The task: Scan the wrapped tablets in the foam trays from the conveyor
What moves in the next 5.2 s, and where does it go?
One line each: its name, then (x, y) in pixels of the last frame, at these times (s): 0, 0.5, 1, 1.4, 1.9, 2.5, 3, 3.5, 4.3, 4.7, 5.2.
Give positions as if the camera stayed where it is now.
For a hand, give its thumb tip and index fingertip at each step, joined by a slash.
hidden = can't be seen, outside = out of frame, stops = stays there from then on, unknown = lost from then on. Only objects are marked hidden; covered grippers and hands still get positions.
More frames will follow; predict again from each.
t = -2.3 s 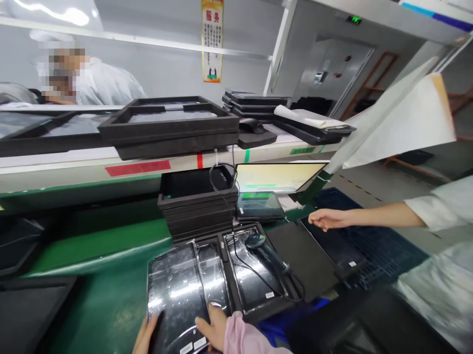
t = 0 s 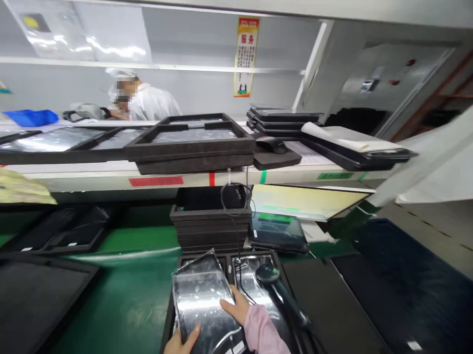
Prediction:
left hand: (193, 322)/(188, 322) (223, 308)/(218, 281) (212, 281)/(207, 261) (213, 297)/(213, 278) (213, 313)/(212, 291) (213, 309)/(212, 288) (210, 301)/(211, 282) (215, 312)/(216, 289) (217, 300)/(222, 282) (205, 304)/(209, 285) (214, 310)/(218, 288)
right hand: (220, 301)/(221, 288) (223, 297)/(223, 288) (223, 294)/(222, 286) (223, 294)/(223, 287) (224, 295)/(223, 287) (223, 294)/(222, 288) (223, 294)/(222, 288) (223, 294)/(222, 288) (226, 291)/(224, 287) stops

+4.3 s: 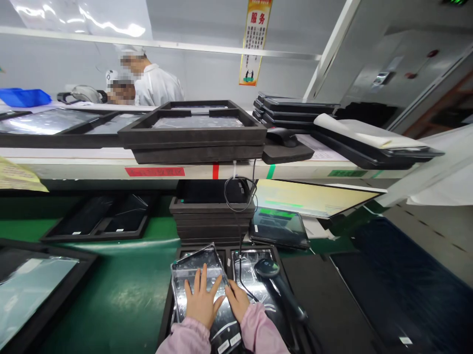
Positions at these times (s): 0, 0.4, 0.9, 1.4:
left hand: (217, 293)/(222, 276) (204, 297)/(209, 279) (213, 303)/(218, 282) (218, 303)/(220, 281)

